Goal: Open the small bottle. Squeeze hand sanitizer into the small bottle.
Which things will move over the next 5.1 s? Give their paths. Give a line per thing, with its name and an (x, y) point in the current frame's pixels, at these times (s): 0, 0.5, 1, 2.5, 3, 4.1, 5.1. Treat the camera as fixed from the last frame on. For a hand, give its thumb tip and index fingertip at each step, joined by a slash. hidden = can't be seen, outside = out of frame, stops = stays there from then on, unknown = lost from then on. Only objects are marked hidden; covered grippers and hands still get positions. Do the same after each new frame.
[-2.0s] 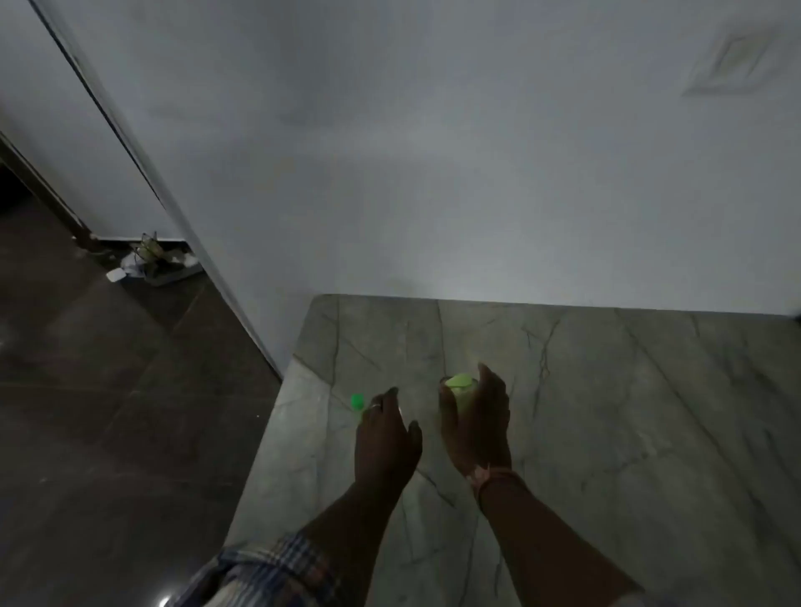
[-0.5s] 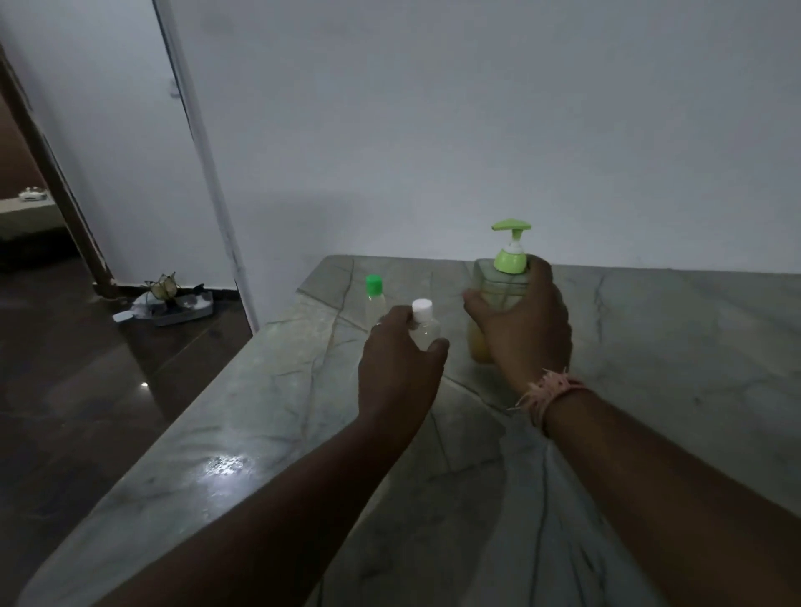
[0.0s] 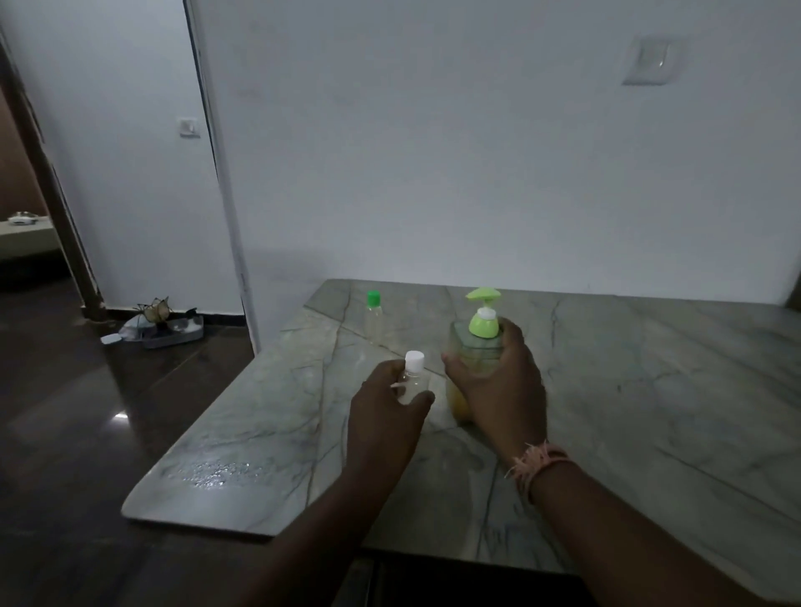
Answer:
small clear plastic bottle: (414, 387) (405, 398) (397, 393) (370, 386) (360, 379) (431, 322) (438, 332)
small white bottle cap: (414, 360) (404, 371) (410, 359) (379, 361) (386, 371) hidden hidden
sanitizer dispenser with green pump: (473, 365) (481, 367) (481, 367) (481, 367) (481, 367) (483, 375) (485, 377)
left hand: (431, 392)/(411, 361) (427, 405)/(402, 375) (404, 399)/(396, 356) (371, 388)/(369, 369) (361, 387)/(350, 360) (442, 319)/(444, 301) (452, 326)/(443, 318)
right hand: (443, 353)/(488, 318) (430, 374)/(496, 329) (396, 352)/(401, 351) (373, 352)/(371, 355) (384, 369)/(383, 367) (472, 259)/(463, 304) (461, 273)/(460, 300)

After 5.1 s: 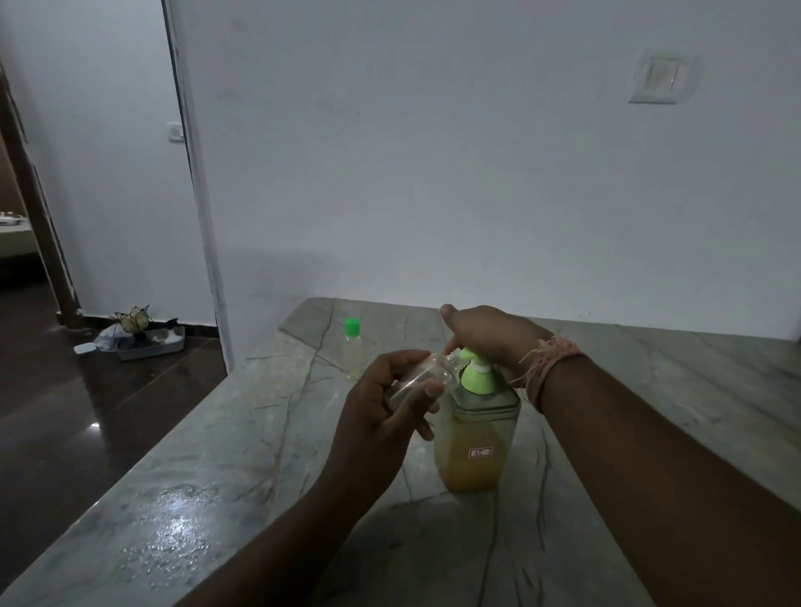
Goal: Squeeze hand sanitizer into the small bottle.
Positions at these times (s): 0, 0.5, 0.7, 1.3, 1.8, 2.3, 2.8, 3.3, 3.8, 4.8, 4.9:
left hand: (437, 378)/(427, 363) (418, 380)/(435, 367) (407, 374)/(431, 370) (417, 388)/(435, 379) (418, 392)/(432, 376) (420, 390)/(430, 374) (416, 389)/(424, 369) (407, 384)/(425, 368) stops
right hand: (451, 306)/(450, 336) (444, 301)/(449, 330) (462, 313)/(455, 328) (458, 318)/(452, 333) (441, 305)/(446, 342) (473, 321)/(468, 307) (467, 317)/(457, 302) (465, 310)/(453, 336) (464, 304)/(455, 320) (466, 311)/(459, 327) (463, 313)/(463, 329)

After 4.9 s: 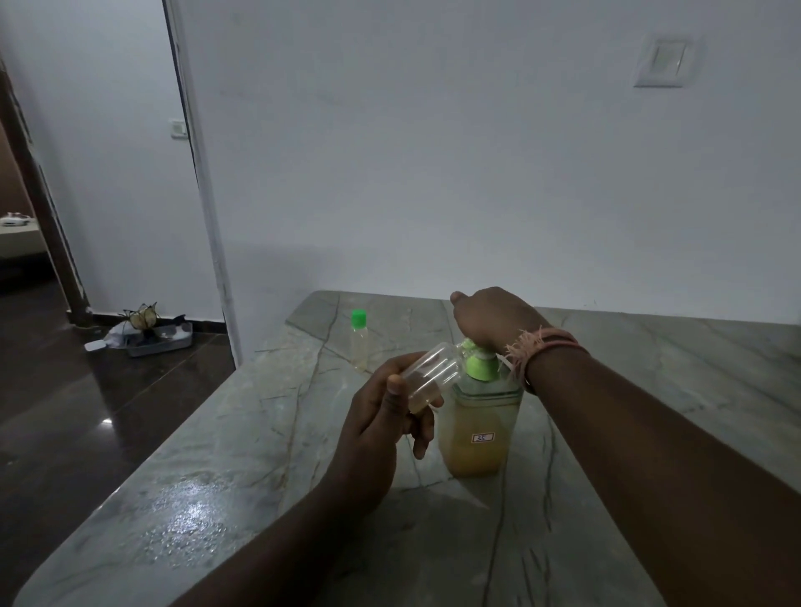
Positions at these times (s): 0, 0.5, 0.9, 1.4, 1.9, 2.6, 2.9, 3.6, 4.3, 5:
right hand: (468, 301)/(468, 317) (468, 295)/(461, 320) (470, 303)/(467, 323) (453, 290)/(467, 328) (451, 287)/(463, 323) (456, 298)/(472, 335) (475, 316)/(467, 330) (464, 295)/(460, 304) (473, 298)/(460, 310) (449, 286)/(463, 310)

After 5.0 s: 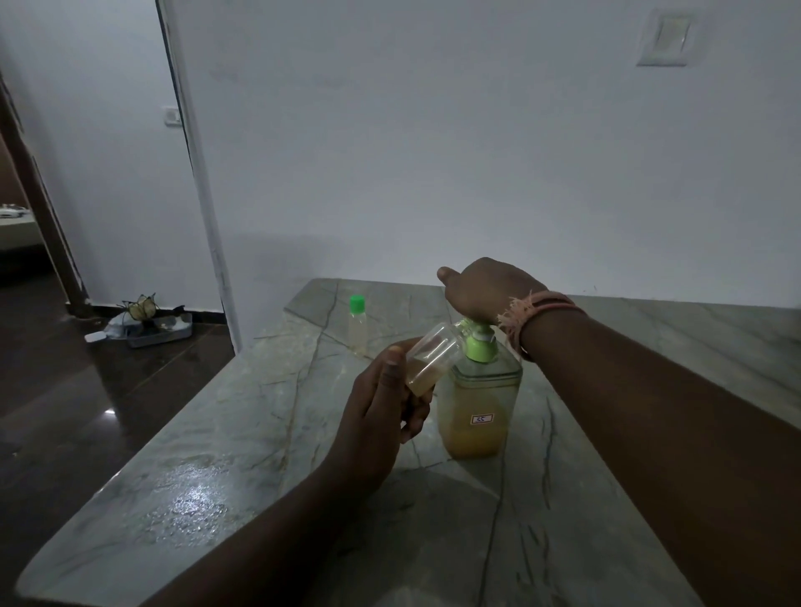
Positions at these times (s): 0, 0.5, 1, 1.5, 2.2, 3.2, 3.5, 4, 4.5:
left hand: (402, 350)/(435, 345) (400, 349)/(434, 343) (403, 349)/(437, 343) (404, 350)/(435, 344) (403, 351)/(435, 346) (404, 354)/(437, 346) (405, 350)/(438, 345) (411, 352)/(442, 346) (430, 355)/(451, 359)
right hand: (448, 268)/(462, 293) (458, 271)/(460, 302) (452, 262)/(462, 302) (456, 270)/(464, 302) (460, 279)/(468, 303) (457, 280)/(475, 305) stops

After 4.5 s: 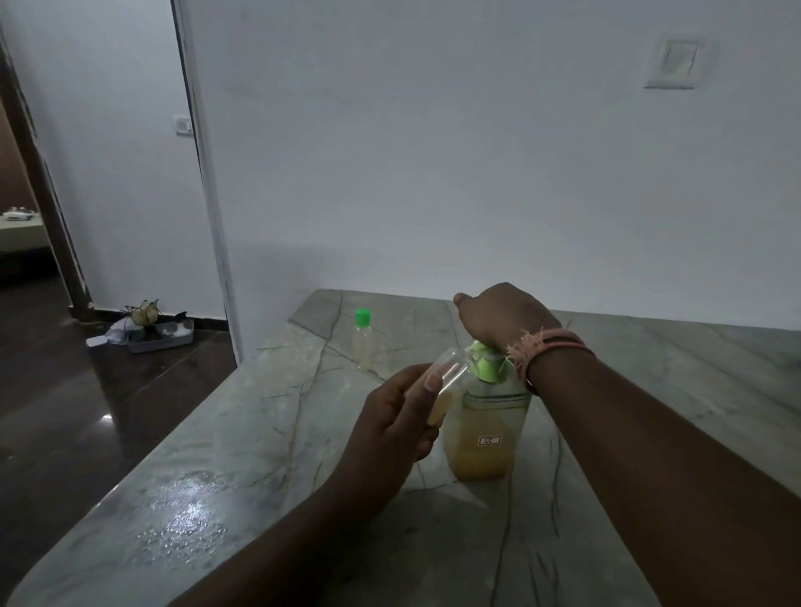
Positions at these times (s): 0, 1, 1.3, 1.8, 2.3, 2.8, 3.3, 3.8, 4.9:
left hand: (439, 375)/(459, 378) (418, 370)/(450, 377) (416, 366)/(451, 374) (420, 368)/(452, 371) (420, 367)/(449, 367) (421, 370)/(454, 373) (419, 368)/(452, 375) (421, 372)/(449, 374) (429, 368)/(453, 366)

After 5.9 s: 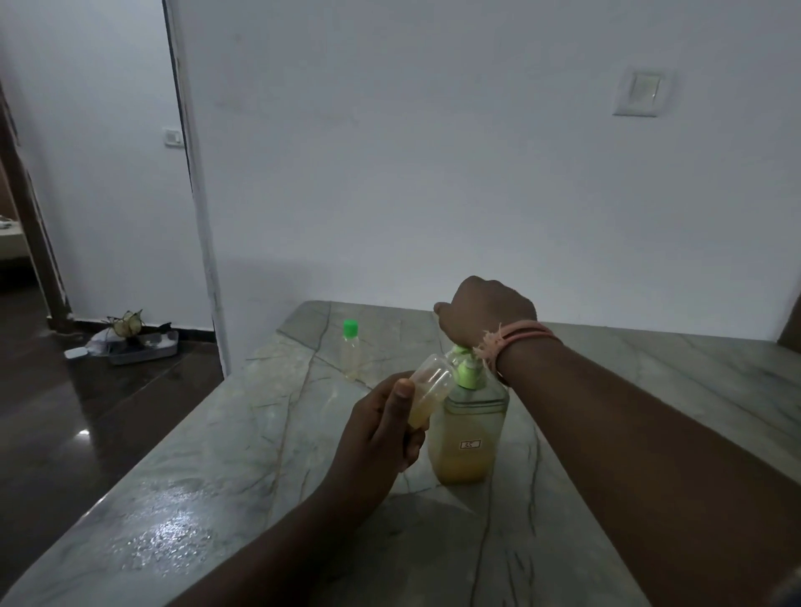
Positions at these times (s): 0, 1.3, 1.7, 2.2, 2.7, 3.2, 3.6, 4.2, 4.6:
right hand: (445, 303)/(464, 320) (439, 305)/(459, 323) (446, 319)/(463, 333) (448, 309)/(463, 331) (441, 314)/(461, 331) (443, 312)/(461, 331) (441, 312)/(461, 332) (442, 310)/(460, 329) (436, 310)/(462, 328)

